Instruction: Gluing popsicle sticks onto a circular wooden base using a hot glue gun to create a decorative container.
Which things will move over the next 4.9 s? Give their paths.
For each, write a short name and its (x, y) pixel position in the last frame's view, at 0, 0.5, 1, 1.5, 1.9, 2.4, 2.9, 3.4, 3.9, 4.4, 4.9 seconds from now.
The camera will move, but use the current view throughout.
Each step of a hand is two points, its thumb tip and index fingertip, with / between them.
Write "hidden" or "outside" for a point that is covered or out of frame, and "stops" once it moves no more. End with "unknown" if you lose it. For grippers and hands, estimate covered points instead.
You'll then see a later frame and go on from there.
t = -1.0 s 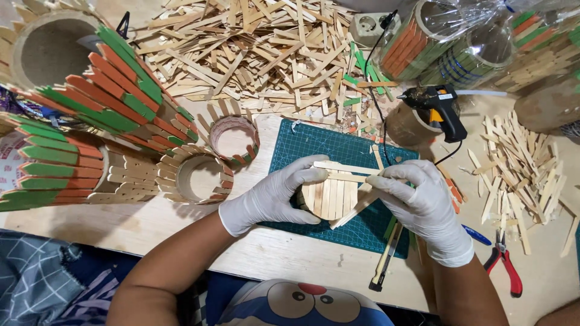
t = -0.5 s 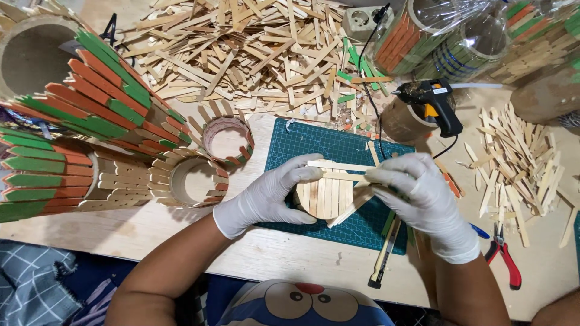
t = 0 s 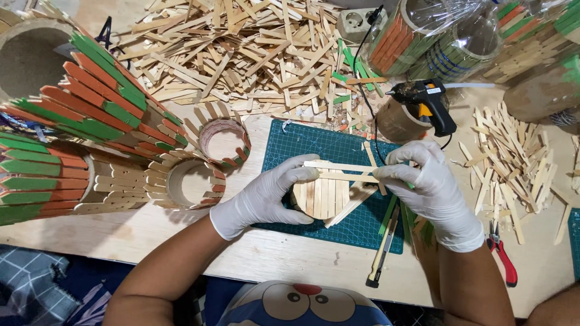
black hot glue gun: (426, 100) (426, 100) (426, 100) (426, 100) (426, 100) (431, 99) (410, 178) (368, 190) (353, 191) stops
plain popsicle stick: (347, 177) (347, 178) (345, 178) (339, 177) (344, 185) (330, 168) (332, 171) (337, 172) stops
left hand: (314, 223)/(320, 171) (311, 224)/(316, 174) (312, 224)/(317, 174) (310, 232)/(298, 149) (316, 234)/(314, 162) (315, 226)/(297, 152) (316, 223)/(297, 157) (317, 230)/(306, 156) (317, 226)/(303, 159) stops
right hand: (378, 171)/(380, 173) (376, 178)/(375, 174) (369, 178)/(365, 172) (370, 192)/(359, 168) (433, 125)/(460, 91) (446, 115)/(448, 103) (396, 204)/(390, 184) (374, 211)/(370, 196) (366, 215)/(358, 187) (368, 213)/(357, 185) (369, 213)/(360, 182)

